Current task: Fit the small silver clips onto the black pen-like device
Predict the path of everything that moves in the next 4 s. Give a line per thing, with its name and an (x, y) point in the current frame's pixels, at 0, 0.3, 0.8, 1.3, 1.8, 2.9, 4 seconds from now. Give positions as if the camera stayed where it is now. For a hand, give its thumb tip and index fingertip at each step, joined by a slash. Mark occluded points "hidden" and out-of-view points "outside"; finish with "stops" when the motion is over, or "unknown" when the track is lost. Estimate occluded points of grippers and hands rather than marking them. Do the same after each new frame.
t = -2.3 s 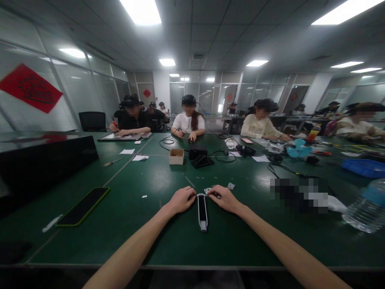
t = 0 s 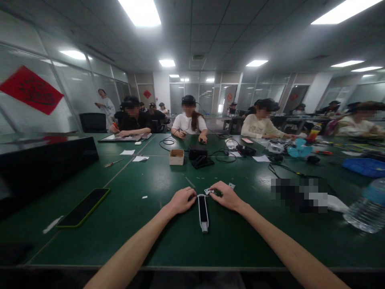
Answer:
right hand: (212, 193)/(210, 191) (228, 187)/(225, 187) (228, 191)/(226, 191) (228, 189)/(229, 192) (225, 186)/(225, 188) (211, 198)/(209, 199) (209, 199)/(206, 197)

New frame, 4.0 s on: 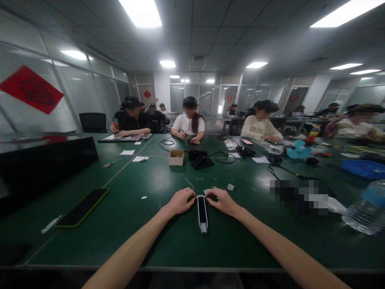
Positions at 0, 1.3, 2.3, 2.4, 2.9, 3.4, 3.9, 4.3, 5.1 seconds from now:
right hand: (209, 199)/(206, 197) (229, 190)/(227, 190) (230, 198)/(229, 198) (227, 197)/(227, 197) (211, 198)/(211, 198) (209, 199)/(209, 198) (210, 199)/(208, 197) stops

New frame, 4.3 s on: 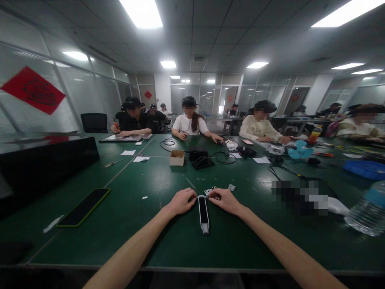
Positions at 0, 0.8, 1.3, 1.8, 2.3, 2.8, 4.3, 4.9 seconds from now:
right hand: (210, 200)/(209, 199) (209, 199)/(207, 198) (208, 200)/(207, 197) (208, 201)/(206, 197) (208, 200)/(206, 198) (222, 187)/(220, 187) (231, 195)/(231, 198) (216, 193)/(215, 195)

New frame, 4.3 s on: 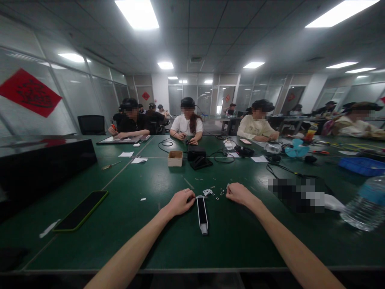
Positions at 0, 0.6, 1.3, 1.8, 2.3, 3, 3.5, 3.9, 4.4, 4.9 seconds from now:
right hand: (229, 194)/(229, 197) (214, 193)/(213, 195) (209, 198)/(208, 199) (209, 200)/(209, 201) (209, 200)/(207, 199) (211, 196)/(208, 193) (224, 193)/(220, 194) (220, 193)/(218, 194) (211, 194)/(209, 195) (204, 197)/(201, 197)

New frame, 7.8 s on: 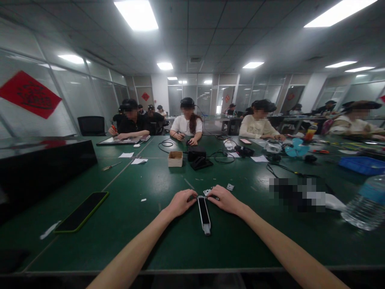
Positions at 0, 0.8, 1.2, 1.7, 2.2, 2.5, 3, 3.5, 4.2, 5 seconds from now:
right hand: (210, 198)/(208, 198) (226, 192)/(224, 191) (222, 190)/(221, 190) (220, 188)/(220, 189) (206, 197)/(204, 197) (204, 199)/(204, 198) (204, 199)/(204, 198) (211, 198)/(210, 197) (210, 198)/(209, 200) (220, 186)/(218, 186)

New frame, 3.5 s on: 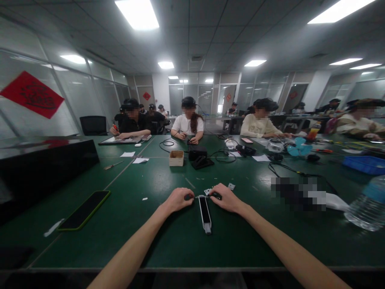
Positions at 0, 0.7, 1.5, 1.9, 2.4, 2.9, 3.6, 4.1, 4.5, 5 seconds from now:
left hand: (192, 200)/(194, 199) (194, 199)/(196, 198) (196, 198)/(196, 194) (194, 194)/(195, 192) (193, 193)/(195, 188) (192, 195)/(193, 179) (201, 203)/(196, 177) (198, 196)/(199, 192) (197, 196)/(199, 194) (193, 199)/(193, 198)
right hand: (212, 197)/(210, 196) (210, 198)/(209, 199) (221, 185)/(219, 185) (219, 179)/(216, 177) (222, 184)/(222, 185) (222, 185)/(224, 187) (208, 190)/(208, 190) (202, 193)/(200, 193) (202, 193)/(201, 193) (211, 197)/(210, 197)

